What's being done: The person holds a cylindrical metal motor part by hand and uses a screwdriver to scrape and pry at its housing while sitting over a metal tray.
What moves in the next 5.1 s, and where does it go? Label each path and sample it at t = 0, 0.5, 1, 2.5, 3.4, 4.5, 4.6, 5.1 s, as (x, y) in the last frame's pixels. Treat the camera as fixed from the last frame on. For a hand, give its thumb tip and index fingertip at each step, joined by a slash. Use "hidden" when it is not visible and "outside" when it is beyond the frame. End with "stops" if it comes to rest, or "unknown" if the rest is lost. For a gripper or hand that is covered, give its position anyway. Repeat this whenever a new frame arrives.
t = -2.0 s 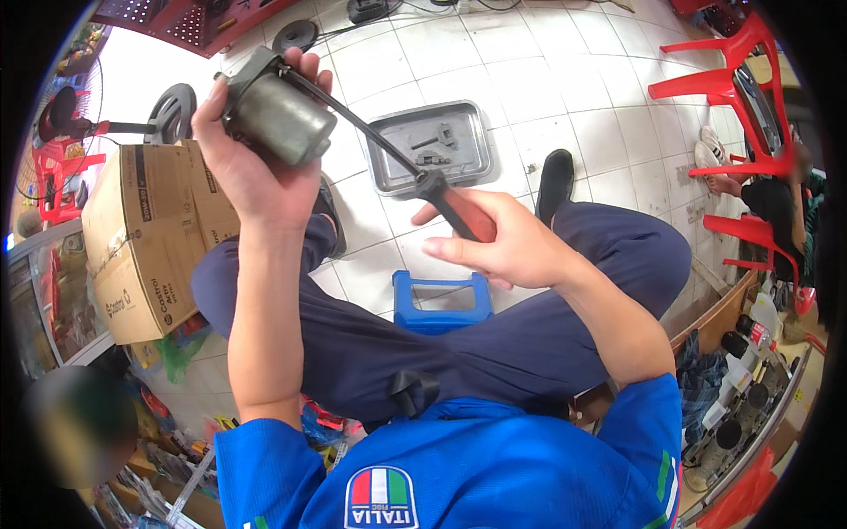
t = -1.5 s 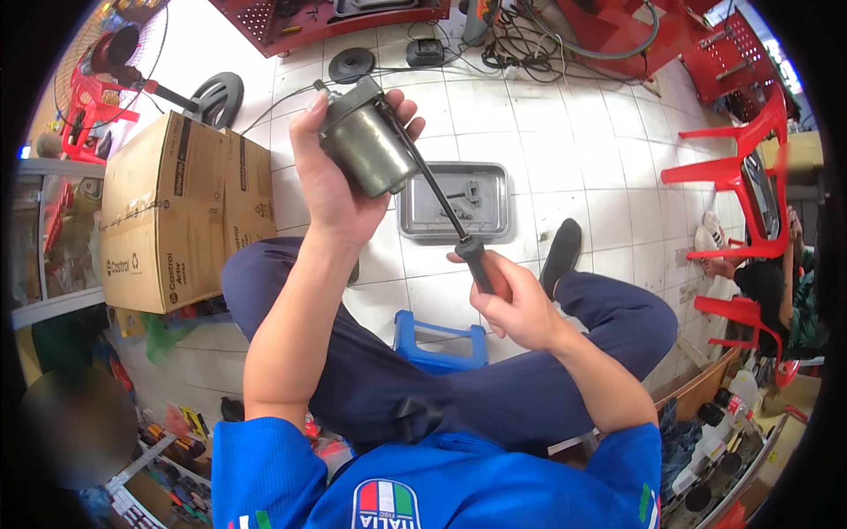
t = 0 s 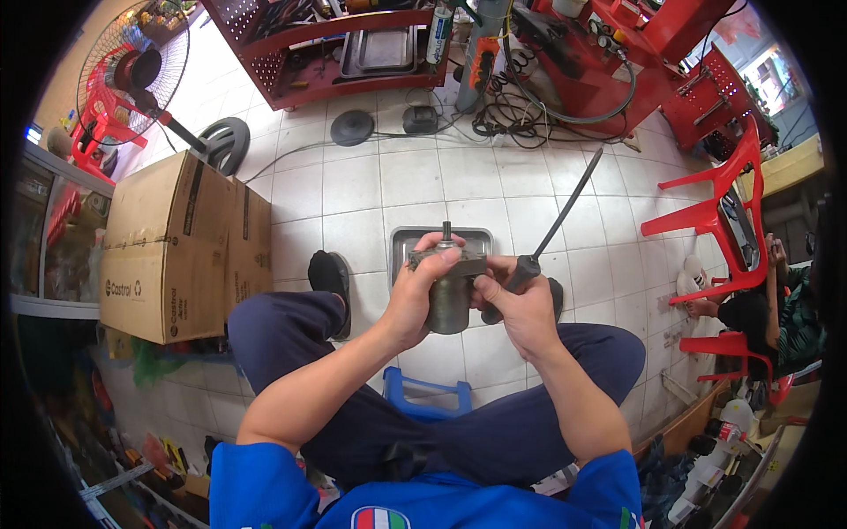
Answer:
long screwdriver with red and black handle: (531, 263) (523, 277) (524, 261) (522, 253) stops
left hand: (447, 250)/(460, 241) (460, 261)/(468, 248) (462, 243)/(453, 237) (459, 242)/(459, 234) (451, 233)/(459, 237) stops
right hand: (478, 279)/(476, 257) (475, 285)/(475, 277) (480, 271)/(474, 268) (484, 268)/(479, 267) (482, 260)/(472, 260) stops

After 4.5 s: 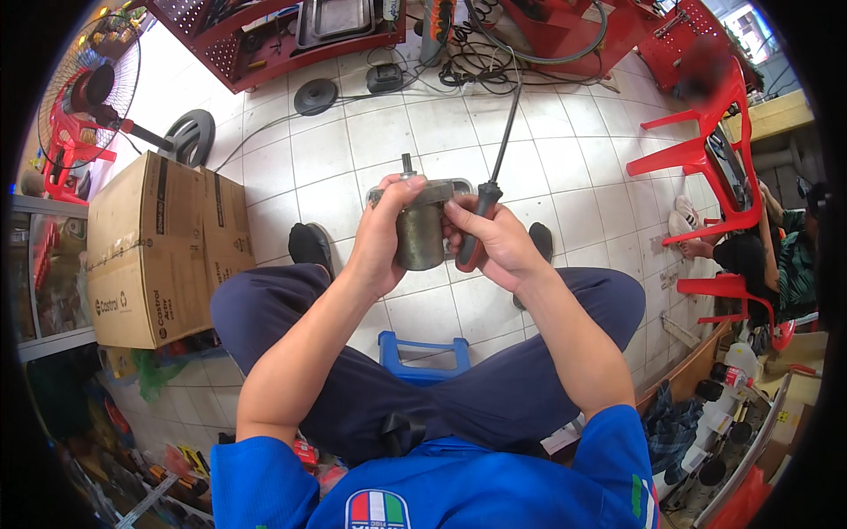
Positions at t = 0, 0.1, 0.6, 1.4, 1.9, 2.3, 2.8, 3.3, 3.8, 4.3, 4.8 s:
cylindrical metal starter motor: (420, 225) (421, 226) (419, 225) (389, 205) (355, 229) (361, 224) (335, 173) (332, 179) (346, 172) (339, 171) (349, 178)
long screwdriver with red and black handle: (490, 189) (492, 188) (491, 190) (478, 180) (466, 218) (465, 220) (474, 158) (432, 233) (438, 242) (433, 242) (427, 274)
left hand: (413, 179)/(424, 185) (414, 180)/(426, 185) (414, 179)/(424, 184) (377, 151)/(389, 169) (323, 184)/(358, 203) (327, 189)/(356, 200) (281, 145)/(336, 147) (273, 143)/(325, 152) (290, 126)/(342, 142) (284, 127)/(332, 140) (304, 124)/(336, 135)
right hand: (449, 205)/(445, 209) (450, 207)/(448, 210) (449, 205)/(446, 209) (455, 196)/(461, 201) (453, 232)/(458, 234) (454, 232)/(460, 234) (467, 175)/(467, 178) (440, 240)/(433, 264) (441, 253)/(438, 272) (441, 254)/(435, 269) (418, 297)/(414, 323)

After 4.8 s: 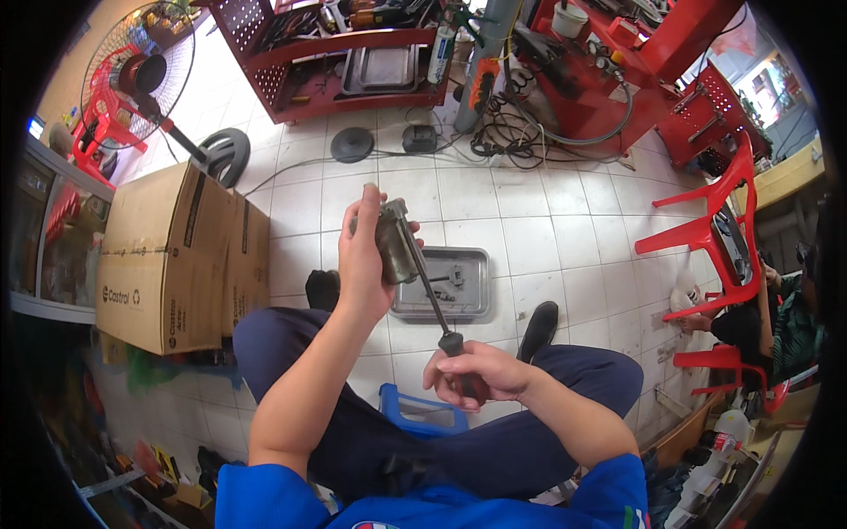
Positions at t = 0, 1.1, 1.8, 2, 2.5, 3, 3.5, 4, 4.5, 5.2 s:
cylindrical metal starter motor: (393, 243) (369, 231) (383, 238) (364, 235) (388, 235) (400, 242) (392, 235) (374, 224) (374, 227) (383, 228)
long screwdriver with red and black handle: (450, 340) (445, 306) (427, 330) (437, 309) (446, 318) (460, 325) (449, 326) (444, 311) (467, 303) (469, 299)
left hand: (362, 186)/(385, 199) (387, 202)/(354, 193) (392, 203)/(379, 199) (377, 197)/(362, 190) (402, 205)/(383, 197) (422, 220)/(393, 205) (415, 212)/(383, 198) (396, 198)/(361, 189) (399, 204)/(356, 194) (407, 207)/(364, 196)
right hand: (440, 360)/(431, 382) (437, 336)/(435, 306) (421, 362)/(418, 350) (433, 334)/(435, 315) (439, 345)/(432, 325) (452, 352)/(447, 331) (436, 342)/(422, 331) (449, 348)/(448, 309) (471, 338)/(473, 316) (465, 339)/(469, 316)

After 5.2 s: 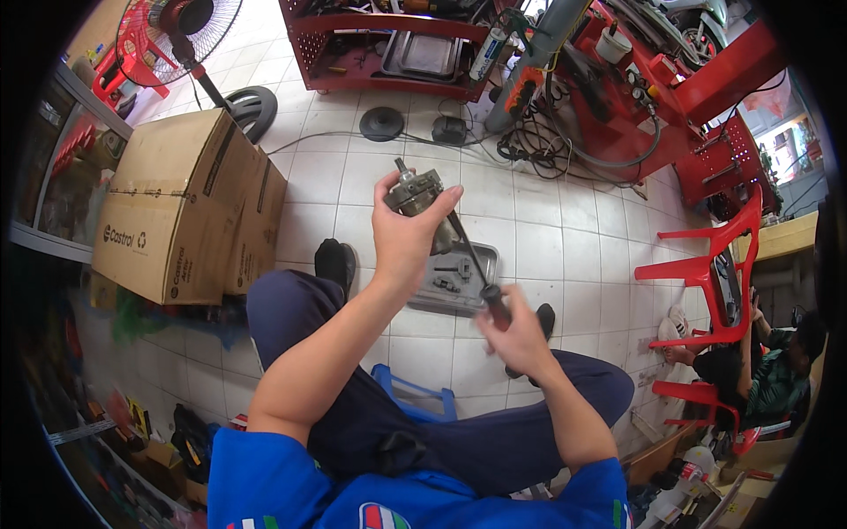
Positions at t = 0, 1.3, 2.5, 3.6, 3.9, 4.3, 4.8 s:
cylindrical metal starter motor: (425, 209) (416, 195) (411, 190) (443, 220) (479, 258) stops
long screwdriver with red and black handle: (490, 291) (481, 288) (484, 278) (543, 302) (538, 268) (540, 249) (533, 247)
left hand: (454, 193)/(409, 175) (446, 176)/(418, 171) (432, 168)/(415, 165) (407, 161)/(448, 189) (459, 193)/(479, 221) (464, 198)/(478, 224) (464, 198)/(477, 221)
right hand: (481, 328)/(486, 307) (477, 341)/(478, 294) (485, 329)/(493, 273) (509, 299)/(498, 300) (507, 260)/(498, 254) (504, 243)/(501, 238) (498, 244)/(493, 248)

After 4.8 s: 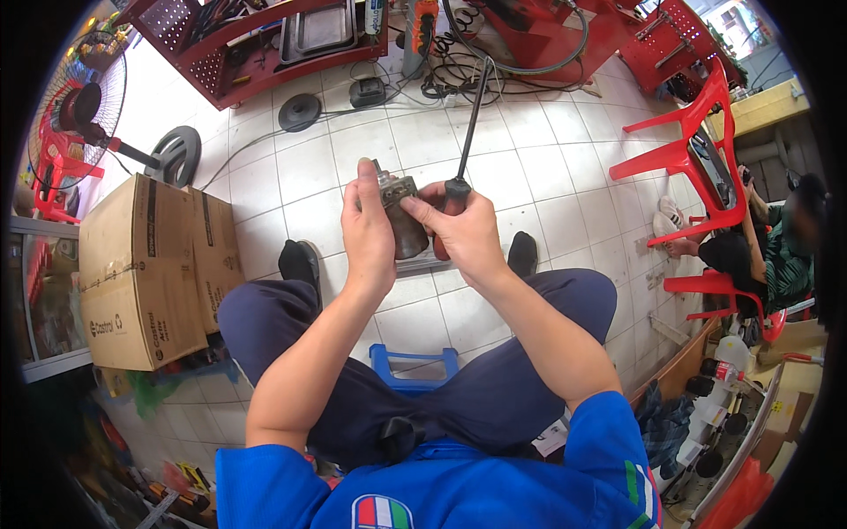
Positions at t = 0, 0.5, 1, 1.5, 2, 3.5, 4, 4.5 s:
left hand: (356, 164)/(388, 179) (361, 160)/(387, 177) (365, 163)/(389, 180) (370, 165)/(388, 180) (376, 164)/(391, 179) (377, 160)/(399, 178) (374, 163)/(398, 180) (365, 165)/(395, 179)

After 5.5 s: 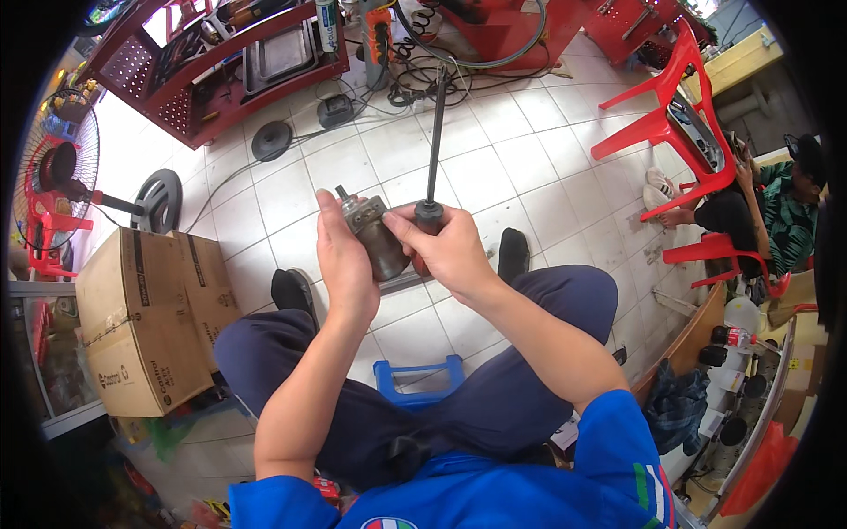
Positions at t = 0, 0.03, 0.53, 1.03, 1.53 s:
cylindrical metal starter motor: (375, 238) (376, 238) (374, 238) (364, 230) (350, 242)
long screwdriver with red and black handle: (429, 210) (430, 211) (425, 208) (432, 200) (457, 195)
left hand: (313, 197)/(352, 200) (313, 197)/(352, 202) (319, 194)/(357, 203) (300, 189)/(351, 195) (271, 200)/(362, 199)
right hand: (386, 222)/(388, 222) (386, 221)/(388, 223) (384, 223)/(391, 226) (387, 223)/(392, 225) (414, 206)/(416, 211)

